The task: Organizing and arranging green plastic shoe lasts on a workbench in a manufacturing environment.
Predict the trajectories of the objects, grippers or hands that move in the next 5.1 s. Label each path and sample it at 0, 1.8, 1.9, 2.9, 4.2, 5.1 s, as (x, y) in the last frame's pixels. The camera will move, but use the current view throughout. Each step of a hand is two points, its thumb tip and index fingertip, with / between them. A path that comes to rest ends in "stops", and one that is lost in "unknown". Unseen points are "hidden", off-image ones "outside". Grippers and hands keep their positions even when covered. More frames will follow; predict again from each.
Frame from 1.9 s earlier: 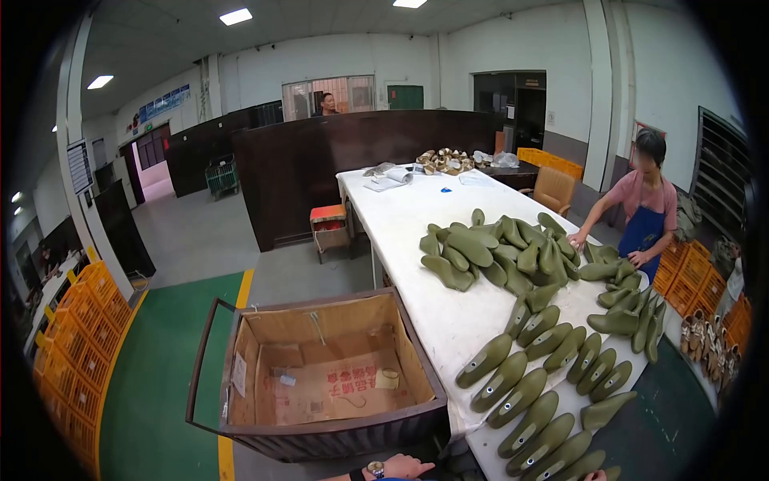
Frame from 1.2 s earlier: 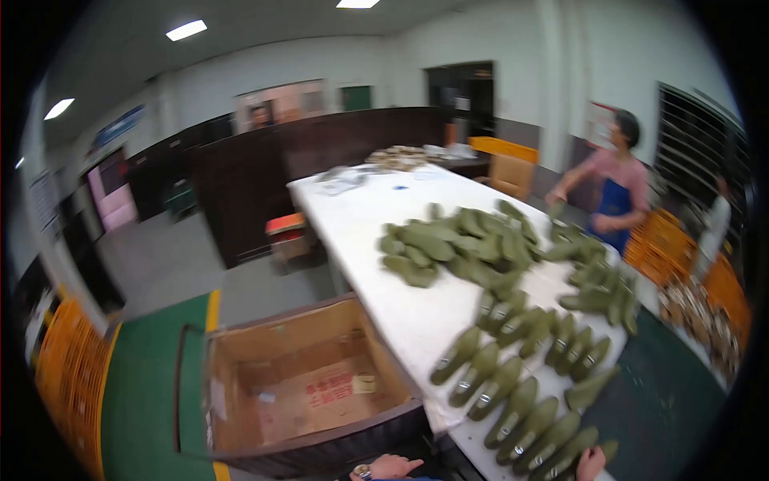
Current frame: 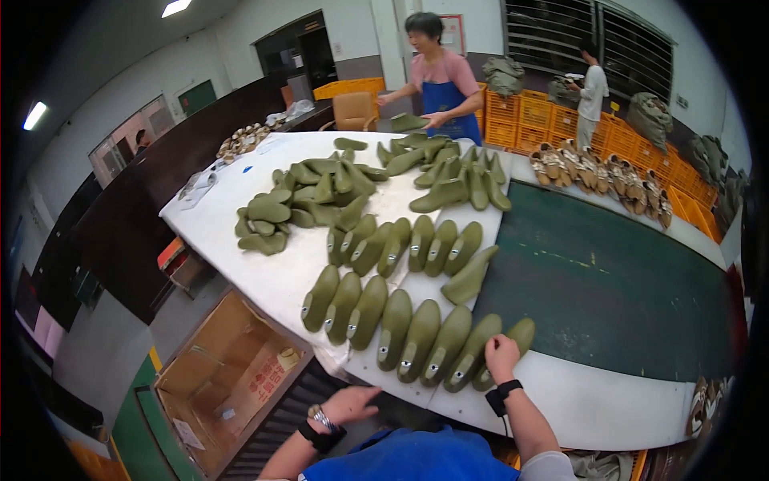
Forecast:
left hand: (378, 409)/(380, 388) (424, 355)/(423, 344) (424, 354)/(423, 344) (422, 353)/(420, 343) (417, 348)/(420, 340) (411, 350)/(416, 342)
right hand: (493, 340)/(492, 343) (471, 354)/(480, 352) (471, 354)/(480, 352) (469, 352)/(477, 350) (480, 348)/(481, 347) (476, 350)/(478, 351)

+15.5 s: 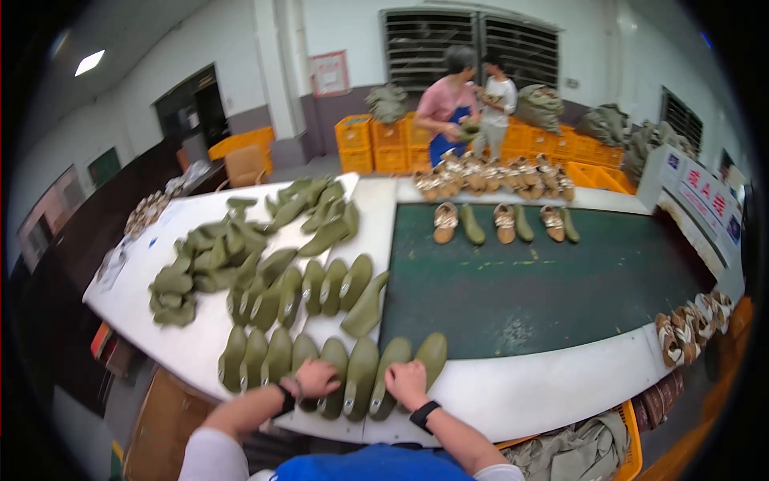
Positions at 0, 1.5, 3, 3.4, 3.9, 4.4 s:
left hand: (336, 385)/(332, 377) (330, 375)/(321, 369) (330, 390)/(324, 368) (336, 398)/(330, 371) (338, 401)/(332, 374) (336, 395)/(334, 375)
right hand: (389, 371)/(393, 375) (394, 371)/(398, 375) (408, 370)/(413, 363) (411, 373)/(416, 368) stops

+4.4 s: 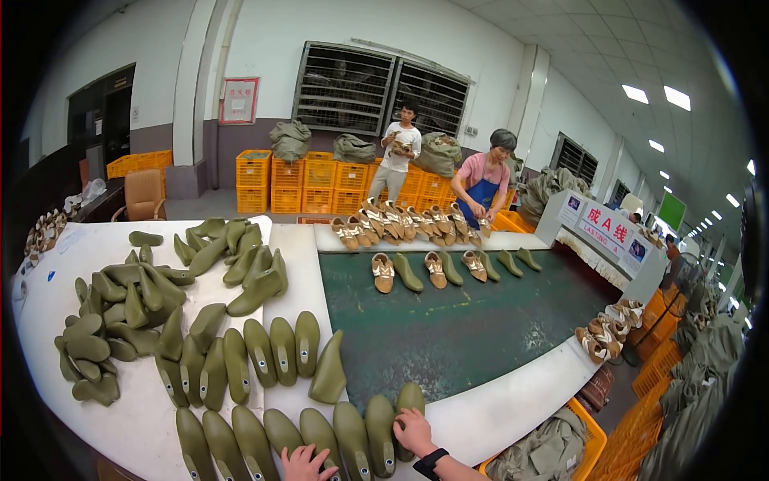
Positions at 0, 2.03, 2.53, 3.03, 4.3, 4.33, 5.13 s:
left hand: (335, 468)/(324, 450) (347, 443)/(342, 439) (333, 453)/(331, 450) (328, 457)/(322, 453) (337, 456)/(319, 445) (337, 456)/(319, 446) unknown

